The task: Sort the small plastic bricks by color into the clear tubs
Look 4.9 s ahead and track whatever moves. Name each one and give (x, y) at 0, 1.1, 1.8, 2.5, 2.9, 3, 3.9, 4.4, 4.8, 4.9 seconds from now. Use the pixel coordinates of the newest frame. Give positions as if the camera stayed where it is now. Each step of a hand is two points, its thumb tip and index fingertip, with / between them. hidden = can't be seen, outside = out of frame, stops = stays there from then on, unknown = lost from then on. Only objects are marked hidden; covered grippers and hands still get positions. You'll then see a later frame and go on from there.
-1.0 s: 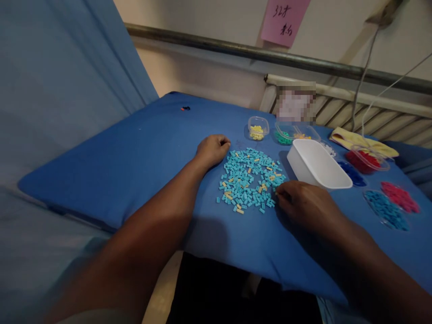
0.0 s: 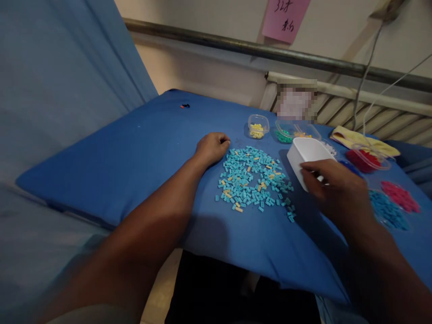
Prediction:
pale yellow brick: (263, 186) (262, 186) (264, 186) (273, 177) hidden hidden hidden hidden hidden hidden
pale yellow brick: (260, 189) (260, 189) (260, 189) (260, 189) (260, 189) (260, 189) (260, 188) (270, 178) hidden hidden
right hand: (303, 173)/(296, 168) (267, 188)/(260, 186) (270, 189)/(267, 191) (281, 181)/(278, 180) (324, 162)/(317, 156) (307, 169)/(298, 163) (264, 191)/(257, 189) (278, 183)/(270, 177) (325, 163)/(325, 155) (316, 167)/(311, 160)

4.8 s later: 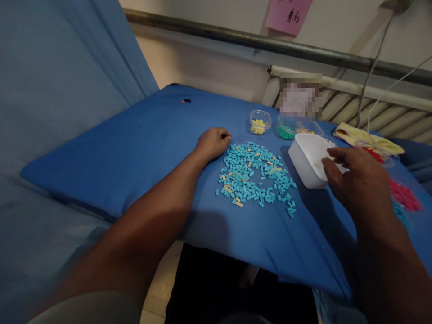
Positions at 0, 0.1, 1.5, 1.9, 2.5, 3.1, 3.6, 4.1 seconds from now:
pale yellow brick: (239, 203) (239, 203) (251, 216) hidden hidden hidden hidden hidden
right hand: (327, 159)/(327, 150) (317, 162)/(312, 156) (255, 219)/(247, 220) (289, 182)/(285, 180) (254, 196)/(252, 173) (279, 188)/(273, 184) (275, 176)/(266, 175) (260, 177)/(252, 177)

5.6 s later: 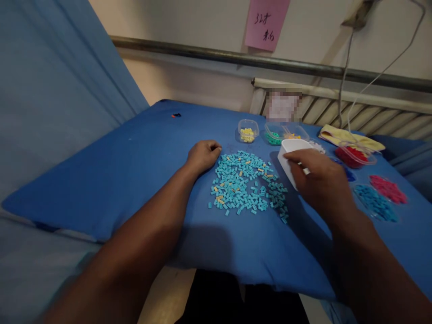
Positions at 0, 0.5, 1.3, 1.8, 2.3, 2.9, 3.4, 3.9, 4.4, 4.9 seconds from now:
pile of turquoise bricks: (246, 183) (246, 183) (246, 183) (246, 183) (246, 183) (241, 182) (228, 188) stops
right hand: (291, 164)/(281, 158) (270, 177)/(258, 174) (291, 164)/(283, 156) (294, 163)/(300, 151) unknown

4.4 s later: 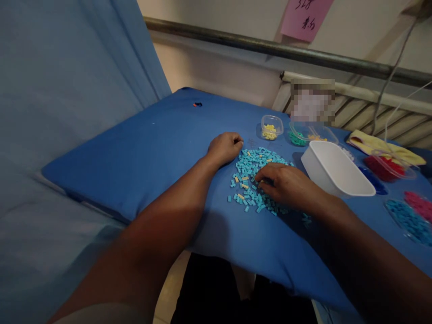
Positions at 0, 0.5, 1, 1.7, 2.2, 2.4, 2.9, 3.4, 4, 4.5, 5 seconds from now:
right hand: (263, 184)/(258, 185) (262, 188)/(256, 186) (265, 190)/(257, 187) (336, 165)/(332, 160) (244, 190)/(241, 190) (254, 176)/(249, 176) (250, 181)/(249, 186) (237, 181)/(236, 185) (241, 181)/(239, 185) (342, 161)/(337, 157) (245, 204)/(232, 196)

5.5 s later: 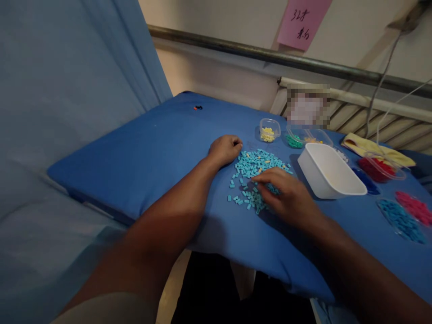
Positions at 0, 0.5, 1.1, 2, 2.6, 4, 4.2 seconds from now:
pile of turquoise bricks: (260, 178) (260, 178) (260, 178) (271, 176) (274, 178) (270, 180) (270, 180)
left hand: (240, 146)/(242, 146) (240, 146)/(242, 146) (251, 148)/(255, 144) (246, 154)/(248, 154) (240, 157)/(239, 158) (297, 150)/(300, 151) (325, 152)/(330, 151)
right hand: (261, 187)/(251, 182) (262, 169)/(254, 170) (330, 158)/(323, 153) (262, 217)/(251, 188) (252, 238)/(240, 206) (256, 220)/(250, 208) (257, 219)/(251, 207)

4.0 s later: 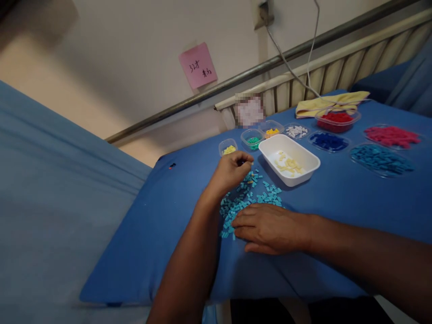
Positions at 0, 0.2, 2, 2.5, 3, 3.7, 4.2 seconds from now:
pale yellow brick: (251, 184) (251, 184) (251, 184) (251, 184) (251, 184) (257, 169) (263, 156)
left hand: (250, 164)/(254, 162) (269, 154)/(274, 149) (232, 180)/(240, 175) (231, 180)/(237, 177) (233, 179)/(235, 180) (251, 180)/(253, 185) (260, 159)/(266, 155)

